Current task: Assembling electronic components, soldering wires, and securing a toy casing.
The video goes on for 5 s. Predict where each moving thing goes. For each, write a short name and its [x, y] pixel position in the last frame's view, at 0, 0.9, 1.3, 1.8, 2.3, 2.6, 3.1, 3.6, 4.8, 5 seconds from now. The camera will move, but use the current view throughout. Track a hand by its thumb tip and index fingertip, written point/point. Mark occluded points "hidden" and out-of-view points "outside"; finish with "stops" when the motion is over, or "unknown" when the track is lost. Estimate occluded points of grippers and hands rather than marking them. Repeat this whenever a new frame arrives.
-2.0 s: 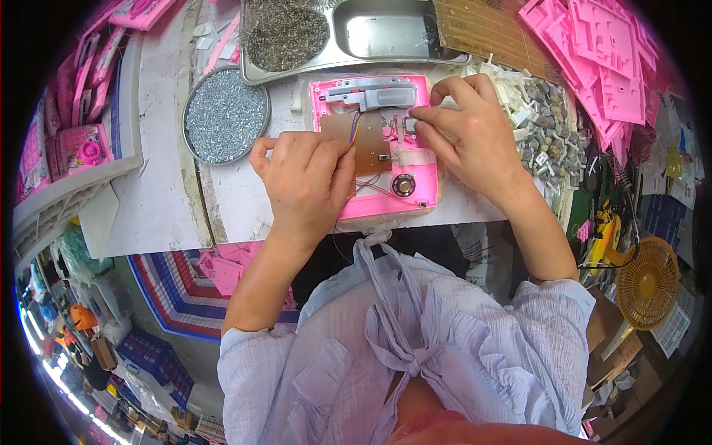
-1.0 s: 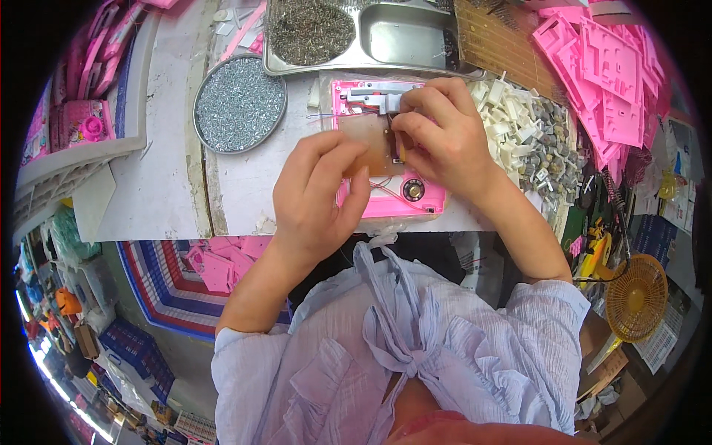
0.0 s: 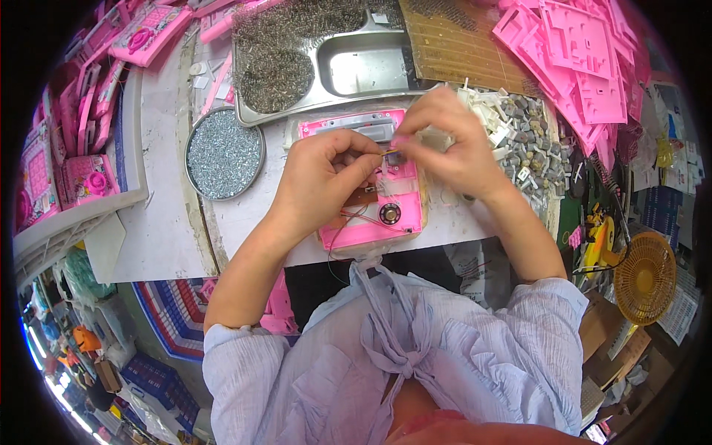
black soldering iron: hidden [623, 219] [604, 229] [479, 221] [472, 220] [477, 224] [492, 218] [481, 217] [482, 209] [485, 210]
left hand: [372, 161]/[375, 158] [364, 161]/[362, 157] [381, 171]/[379, 163] [382, 172]/[380, 165] [383, 171]/[381, 162] [384, 170]/[381, 164] [383, 171]/[380, 165] [385, 168]/[382, 160] [387, 160]/[381, 156] [387, 161]/[381, 155]
right hand: [411, 138]/[412, 127] [618, 208]/[617, 206] [609, 256]/[608, 236] [462, 224]/[473, 204] [452, 223]/[465, 206] [460, 226]/[474, 211] [476, 222]/[490, 206] [462, 216]/[476, 201] [466, 210]/[480, 193] [469, 211]/[483, 195]

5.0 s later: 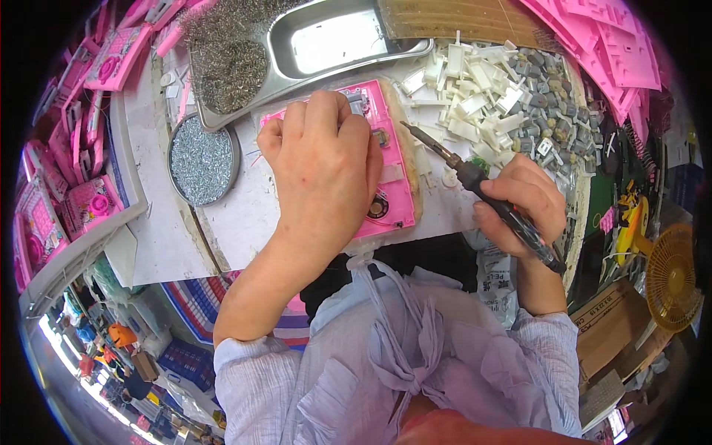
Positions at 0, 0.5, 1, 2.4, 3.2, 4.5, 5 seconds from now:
black soldering iron: [492, 198] [498, 201] [498, 192] [475, 197] [489, 201] [502, 191] [429, 132]
left hand: [368, 143]/[358, 138] [368, 142]/[362, 133] [318, 171]/[294, 142] [369, 145]/[366, 142] [370, 145]/[368, 140] [287, 170]/[266, 146] [319, 133]/[318, 125]
right hand: [473, 198]/[486, 180] [479, 202]/[493, 184] [480, 195]/[494, 174] [457, 196]/[465, 180] [472, 202]/[484, 185] [486, 197]/[499, 175] [402, 167]/[402, 111]

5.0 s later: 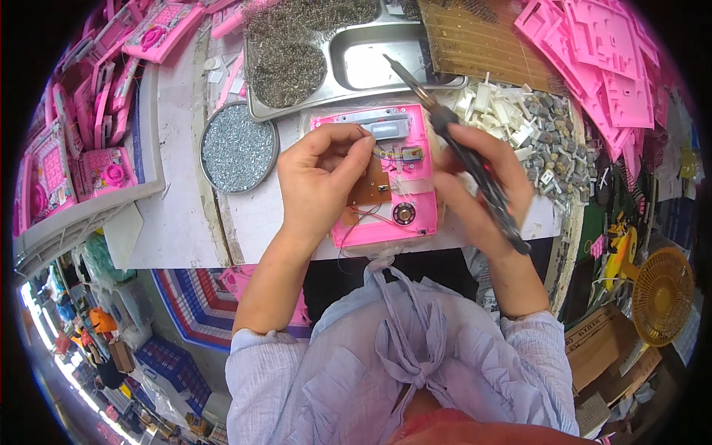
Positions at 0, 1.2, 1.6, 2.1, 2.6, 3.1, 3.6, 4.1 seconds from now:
black soldering iron: [465, 154] [469, 142] [477, 188] [461, 204] [461, 201] stops
left hand: [368, 141]/[365, 134] [371, 151]/[365, 148] [367, 153]/[360, 151] stops
right hand: [438, 180]/[447, 133] [424, 145]/[439, 103] [460, 193]/[476, 160] [447, 207]/[446, 186] [447, 206]/[452, 183] [447, 203]/[445, 186] [449, 204]/[451, 186] [451, 197]/[447, 180]

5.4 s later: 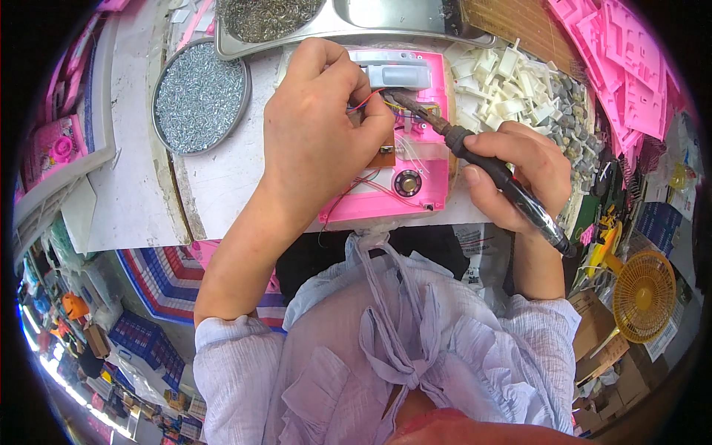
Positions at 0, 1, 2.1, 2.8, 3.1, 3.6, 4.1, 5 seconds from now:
black soldering iron: [485, 165] [514, 181] [494, 147] [520, 214] [505, 216] [501, 215] [523, 223] [504, 220]
left hand: [370, 100]/[357, 98] [368, 99]/[354, 98] [395, 141]/[399, 128] [383, 169]/[393, 157] [382, 169]/[395, 158] [385, 169]/[395, 158] [384, 171]/[394, 162] [385, 174]/[395, 165]
right hand: [465, 163]/[471, 138] [497, 183]/[512, 157] [455, 162]/[475, 113] [505, 218]/[505, 195] [488, 222]/[486, 199] [484, 218]/[482, 198] [506, 228]/[509, 205] [488, 227]/[489, 203]

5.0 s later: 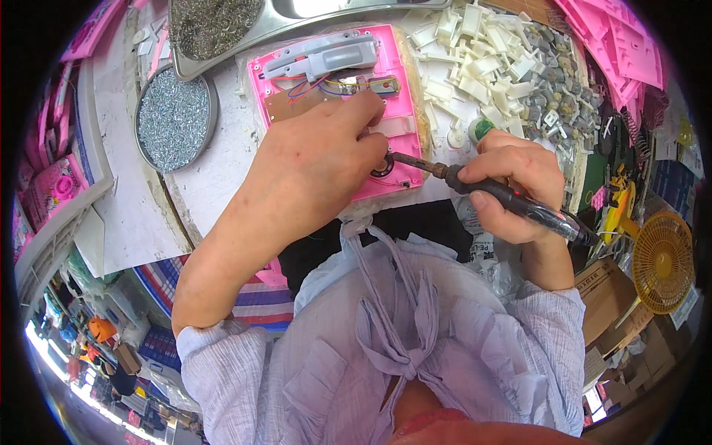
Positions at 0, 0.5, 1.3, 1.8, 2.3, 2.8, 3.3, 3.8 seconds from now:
black soldering iron: [489, 189] [502, 190] [534, 189] [637, 224] [645, 197] hidden hidden hidden
left hand: [358, 158]/[365, 147] [359, 161]/[365, 147] [367, 178]/[384, 160] [360, 170]/[363, 154] [331, 181]/[329, 160] [326, 125]/[335, 107] [359, 114]/[371, 88] [353, 102]/[360, 84]
right hand: [472, 199]/[469, 172] [485, 194]/[485, 170] [523, 196]/[523, 165] [636, 211]/[637, 198] [647, 176]/[647, 167] [452, 117]/[450, 104] [395, 85]/[417, 81] [390, 96]/[404, 82]

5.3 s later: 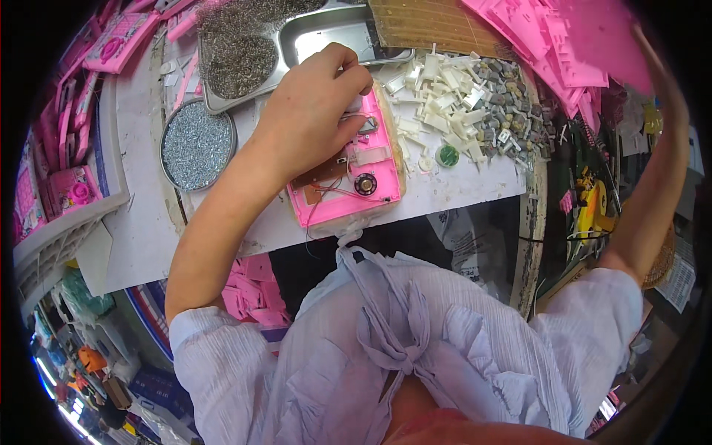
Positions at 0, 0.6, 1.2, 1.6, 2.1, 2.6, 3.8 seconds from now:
pink plastic back cover: hidden [323, 78] [339, 146] [337, 150] [341, 148] [340, 148] [338, 154]
left hand: [358, 112]/[362, 87] [284, 91]/[292, 63] [315, 159]/[276, 109] [311, 174]/[275, 137] [317, 212]/[283, 139] [284, 205]/[275, 161] [277, 123]/[270, 128]

